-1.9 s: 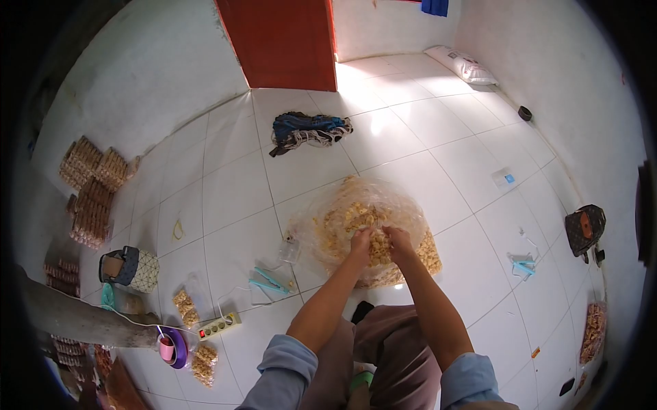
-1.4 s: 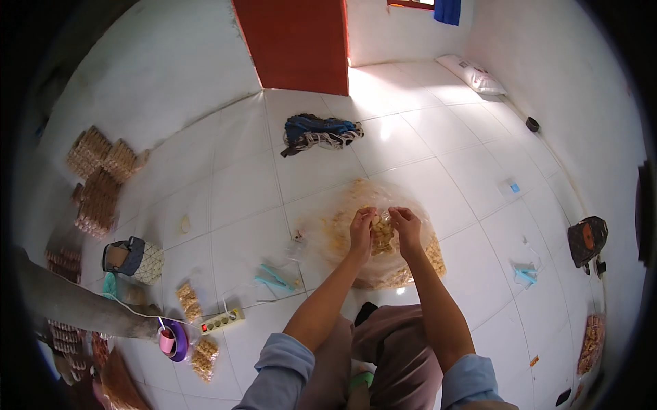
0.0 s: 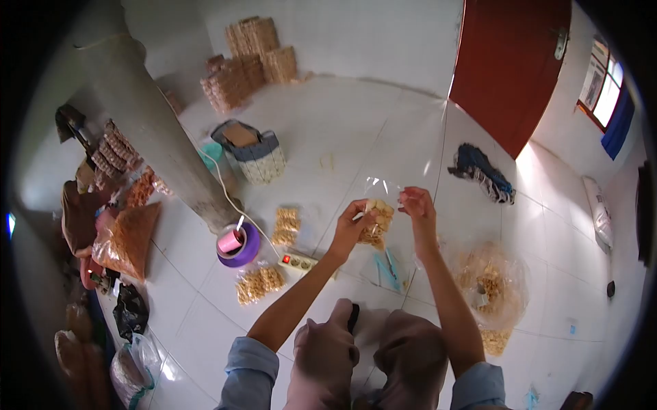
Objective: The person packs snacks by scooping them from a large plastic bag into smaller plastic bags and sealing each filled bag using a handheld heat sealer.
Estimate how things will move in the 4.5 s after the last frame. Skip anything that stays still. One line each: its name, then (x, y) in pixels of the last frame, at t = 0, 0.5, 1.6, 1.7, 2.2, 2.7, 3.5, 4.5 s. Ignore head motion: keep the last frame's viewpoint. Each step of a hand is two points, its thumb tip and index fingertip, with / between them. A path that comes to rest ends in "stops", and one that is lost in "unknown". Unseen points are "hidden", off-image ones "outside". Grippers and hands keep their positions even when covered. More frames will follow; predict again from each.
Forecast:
small clear bag of snacks: (376, 220) (364, 263) (370, 275) stops
left hand: (374, 211)/(372, 204) (361, 257)/(360, 253) (371, 269)/(369, 266) (371, 271)/(370, 268) (372, 272)/(371, 269) (372, 273)/(370, 270) (371, 275)/(369, 272) (367, 270)/(365, 268)
right hand: (405, 195)/(407, 191) (386, 273)/(399, 262) (393, 281)/(394, 275) (391, 279)/(394, 274) (390, 277)/(393, 274) (391, 277)/(392, 274) (390, 277)/(392, 273) (390, 275)/(400, 265)

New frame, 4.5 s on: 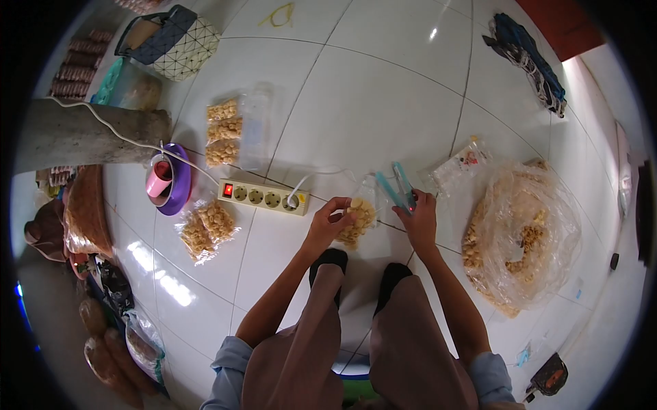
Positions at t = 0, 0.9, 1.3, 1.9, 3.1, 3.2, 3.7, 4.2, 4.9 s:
small clear bag of snacks: (356, 220) (360, 216) (281, 229) (288, 207) (231, 214) (222, 220) (212, 221) stops
white power plug with cord: (293, 201) (293, 201) (293, 201) (294, 199) hidden hidden hidden hidden (364, 224)
left hand: (355, 214)/(352, 203) (345, 225)/(345, 205) (262, 235)/(253, 227) (281, 206)/(253, 205) (209, 235)/(202, 235) (196, 236)/(188, 233) (195, 234)/(180, 225) (480, 312)/(498, 293) (428, 198)/(424, 186)
right hand: (396, 209)/(415, 191) (385, 175)/(386, 174) (313, 212)/(317, 206) (288, 205)/(293, 197) (223, 237)/(223, 221) (208, 236)/(210, 222) (244, 217)/(239, 205) (574, 322)/(572, 308) (445, 207)/(454, 192)

